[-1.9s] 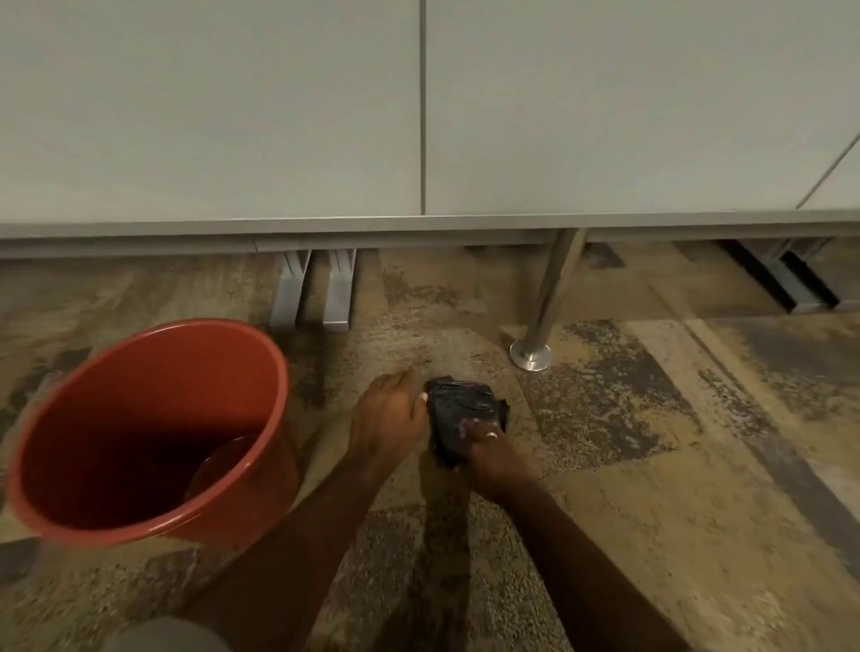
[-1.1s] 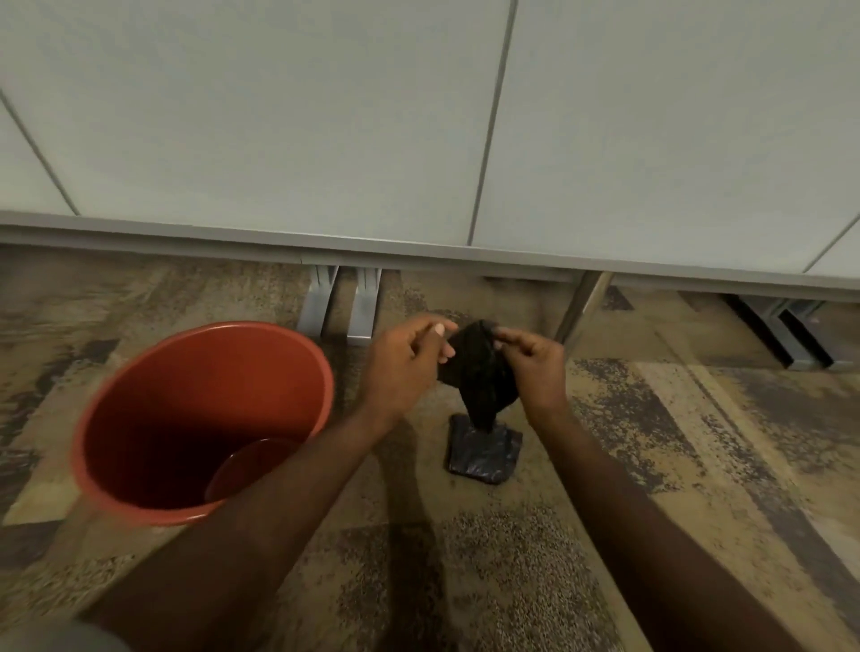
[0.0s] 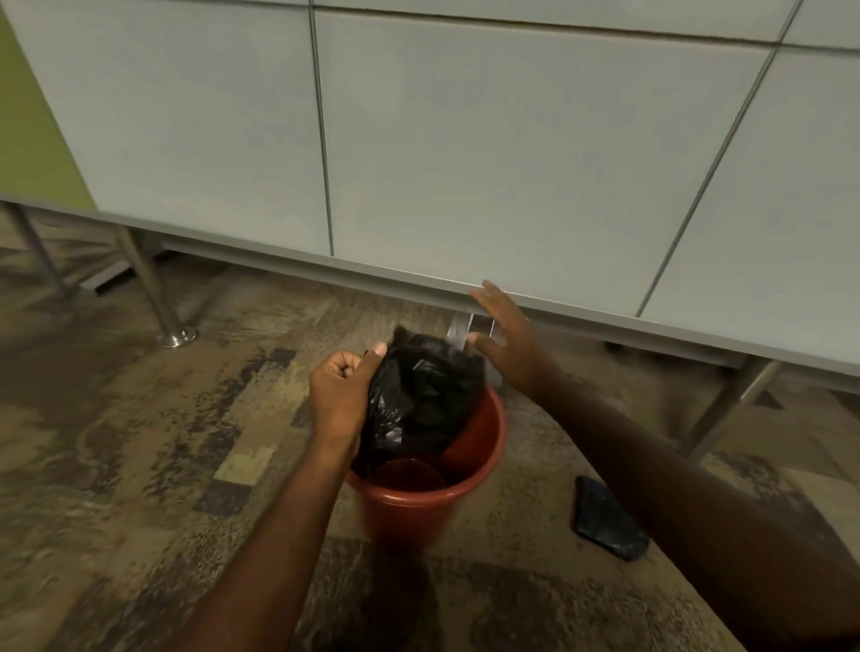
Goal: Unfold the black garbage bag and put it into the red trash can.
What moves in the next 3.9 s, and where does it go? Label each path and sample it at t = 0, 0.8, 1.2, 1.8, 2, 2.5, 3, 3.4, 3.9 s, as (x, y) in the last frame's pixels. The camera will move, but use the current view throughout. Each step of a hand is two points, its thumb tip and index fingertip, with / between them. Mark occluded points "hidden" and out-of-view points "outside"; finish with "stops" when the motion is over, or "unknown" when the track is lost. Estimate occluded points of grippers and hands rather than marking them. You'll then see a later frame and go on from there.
black garbage bag: (419, 397) (416, 401) (452, 354) (483, 308) (414, 343) (396, 350) (418, 400) (427, 441) (416, 439)
left hand: (383, 346)/(371, 371) (365, 396)/(354, 384) (357, 418)/(351, 397) (398, 368)/(411, 371) (343, 341)/(336, 346) (354, 317)/(404, 324) (318, 345)/(324, 341) (341, 426)/(351, 423) (312, 424)/(306, 431)
right hand: (471, 338)/(468, 299) (472, 343)/(457, 350) (510, 273)/(483, 272) (597, 235)/(583, 233) (558, 336)/(545, 334) (382, 356)/(382, 332) (449, 333)/(452, 338) (482, 401)/(485, 410) (494, 385)/(492, 394)

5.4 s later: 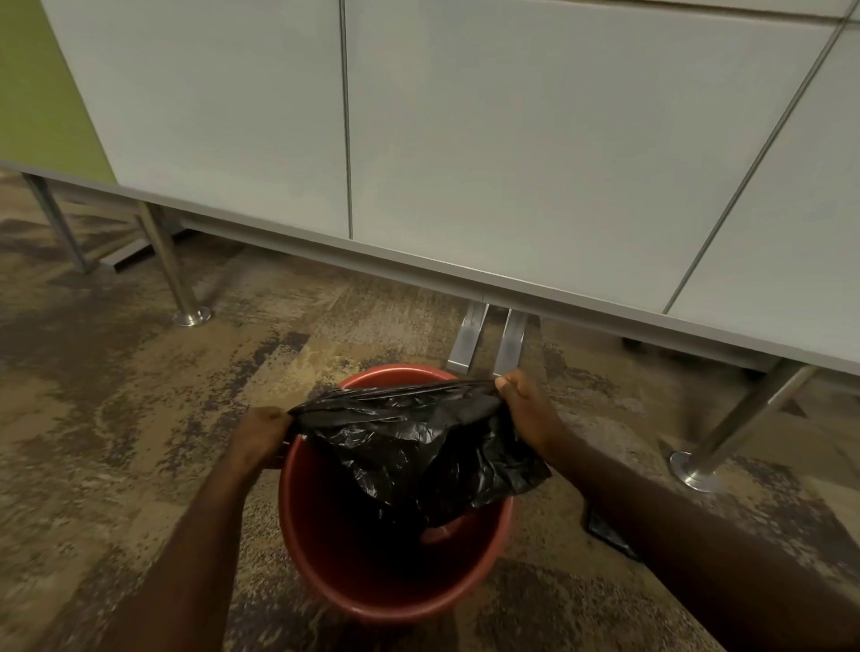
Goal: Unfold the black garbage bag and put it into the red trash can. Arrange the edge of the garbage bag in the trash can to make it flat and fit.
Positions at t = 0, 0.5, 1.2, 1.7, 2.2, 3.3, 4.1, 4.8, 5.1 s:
black garbage bag: (419, 444) (425, 441) (410, 427) (425, 415) (436, 421) (434, 434) (549, 507) (538, 442) (534, 302)
red plastic trash can: (396, 495) (403, 512) (412, 483) (431, 456) (431, 456) (433, 453) (553, 516) (542, 446) (536, 308)
left hand: (287, 418)/(297, 436) (302, 403)/(309, 429) (309, 422)/(313, 435) (321, 452)/(321, 450) (343, 488)/(340, 483) (354, 437)/(351, 431) (443, 434)/(443, 430) (418, 388)/(424, 382) (400, 272)/(406, 258)
right hand: (500, 378)/(492, 390) (505, 368)/(500, 384) (488, 384)/(475, 371) (479, 435)/(474, 438) (553, 458)/(538, 449) (549, 382)/(534, 382) (526, 466)/(522, 461) (509, 373)/(489, 379) (548, 223)/(540, 192)

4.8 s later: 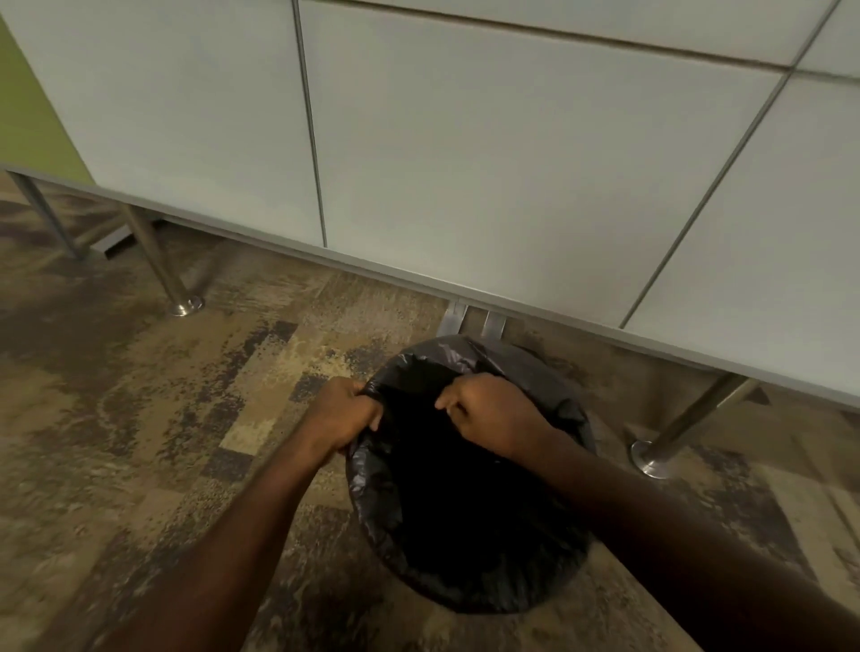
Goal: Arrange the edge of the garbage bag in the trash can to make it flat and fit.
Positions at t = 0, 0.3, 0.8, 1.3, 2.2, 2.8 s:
black garbage bag: (468, 477) (461, 366) (350, 164) (2, 70) outside (11, 297)
red plastic trash can: (468, 484) (462, 372) (348, 142) outside outside outside
left hand: (368, 425)/(369, 426) (341, 339)/(343, 332) (120, 146)/(137, 161) outside outside outside
right hand: (456, 405)/(439, 407) (485, 279)/(483, 244) (396, 22)/(382, 26) (164, 59)/(194, 71) (26, 175)/(35, 177) (89, 269)/(101, 271)

